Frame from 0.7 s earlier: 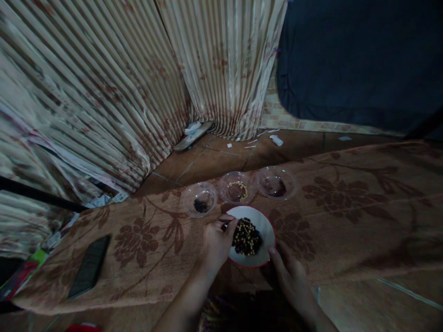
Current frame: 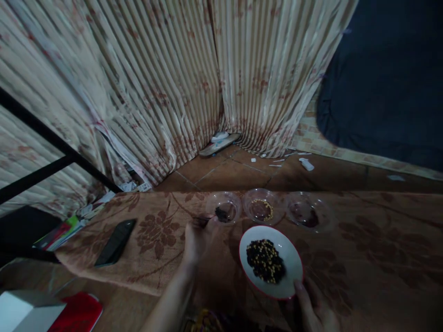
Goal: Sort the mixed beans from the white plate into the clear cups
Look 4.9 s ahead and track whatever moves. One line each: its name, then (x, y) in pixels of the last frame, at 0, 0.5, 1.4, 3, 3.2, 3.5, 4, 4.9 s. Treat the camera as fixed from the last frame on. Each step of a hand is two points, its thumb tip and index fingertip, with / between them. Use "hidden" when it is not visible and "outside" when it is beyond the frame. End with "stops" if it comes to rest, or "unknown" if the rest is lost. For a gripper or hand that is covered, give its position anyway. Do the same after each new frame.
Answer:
metal tweezers: (205, 219) (198, 221) (251, 241) (240, 205) (239, 207) (247, 230) (249, 236) (254, 238)
left hand: (219, 217)/(217, 219) (210, 218)/(209, 219) (259, 244)/(265, 246) (251, 206)/(251, 208) (251, 209)/(251, 209) (257, 233)/(257, 231) (260, 239)/(264, 238) (264, 241)/(270, 243)

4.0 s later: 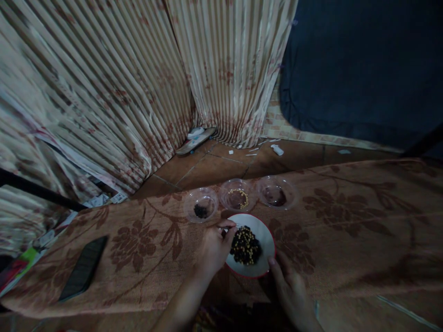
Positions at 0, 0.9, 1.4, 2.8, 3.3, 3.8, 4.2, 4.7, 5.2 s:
metal tweezers: (226, 228) (230, 229) (228, 229) (220, 200) (225, 229) (232, 229) (233, 229) (231, 229) (228, 230)
left hand: (236, 228)/(239, 227) (239, 230)/(245, 231) (237, 229)/(242, 230) (227, 201)/(231, 202) (236, 229)/(239, 230) (241, 229)/(246, 231) (242, 229)/(248, 231) (240, 229)/(244, 229) (236, 231)/(240, 233)

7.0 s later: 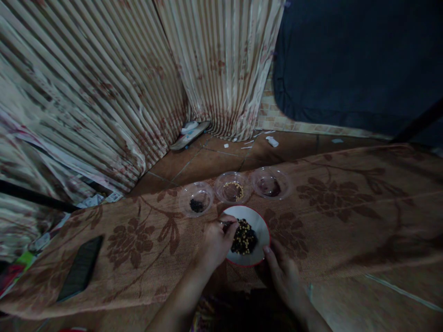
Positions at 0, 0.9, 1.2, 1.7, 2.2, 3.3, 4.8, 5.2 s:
metal tweezers: (227, 223) (227, 222) (224, 221) (198, 217) (166, 216) (210, 233) (212, 230) (211, 229)
left hand: (236, 224)/(240, 225) (236, 223)/(239, 224) (232, 222)/(236, 224) (211, 215)/(212, 218) (177, 211)/(178, 213) (218, 235)/(222, 235) (218, 231)/(222, 229) (217, 229)/(221, 230)

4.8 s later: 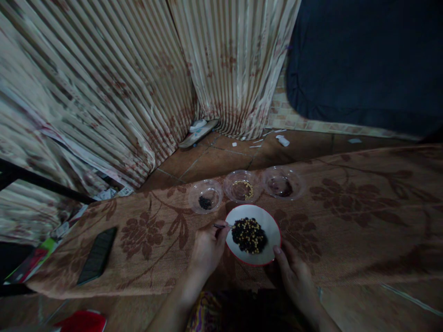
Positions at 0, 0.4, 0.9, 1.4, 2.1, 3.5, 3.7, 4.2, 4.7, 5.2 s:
metal tweezers: (221, 227) (221, 226) (221, 189) (218, 207) (224, 224) (225, 224) (225, 224) (224, 224) (224, 224) (230, 215)
left hand: (227, 228)/(231, 227) (226, 226)/(231, 227) (229, 192)/(231, 192) (228, 209)/(229, 207) (231, 225)/(234, 224) (231, 225)/(234, 223) (232, 225)/(234, 222) (232, 225)/(234, 222) (231, 224)/(234, 222) (236, 216)/(238, 216)

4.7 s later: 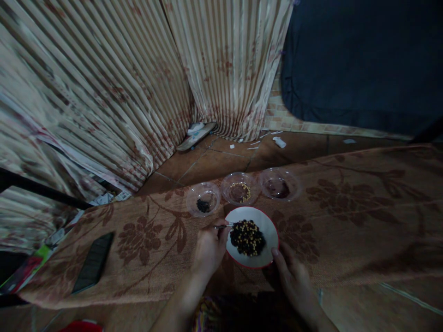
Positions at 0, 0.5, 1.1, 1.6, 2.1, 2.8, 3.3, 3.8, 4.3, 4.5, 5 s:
metal tweezers: (221, 227) (227, 218) (260, 177) (220, 225) (222, 224) (225, 226) (225, 226) (226, 227) stops
left hand: (229, 227)/(232, 225) (233, 219)/(236, 218) (264, 180)/(268, 181) (227, 227)/(231, 226) (227, 227)/(231, 226) (229, 228)/(232, 226) (228, 228)/(232, 226) (230, 228)/(233, 227) stops

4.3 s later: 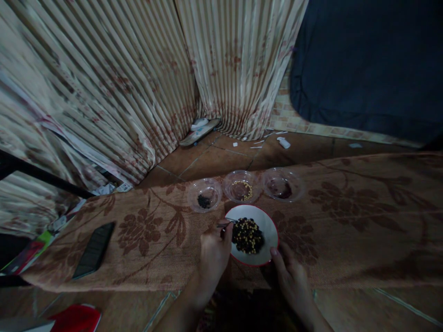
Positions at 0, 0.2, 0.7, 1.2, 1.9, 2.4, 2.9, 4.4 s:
metal tweezers: (226, 223) (227, 224) (228, 226) (227, 225) (224, 225) (221, 222) (195, 209) (227, 222)
left hand: (230, 225)/(233, 224) (230, 225)/(233, 225) (233, 227)/(235, 226) (232, 226)/(235, 226) (229, 227)/(233, 227) (227, 225)/(228, 224) (207, 208)/(205, 208) (233, 224)/(236, 223)

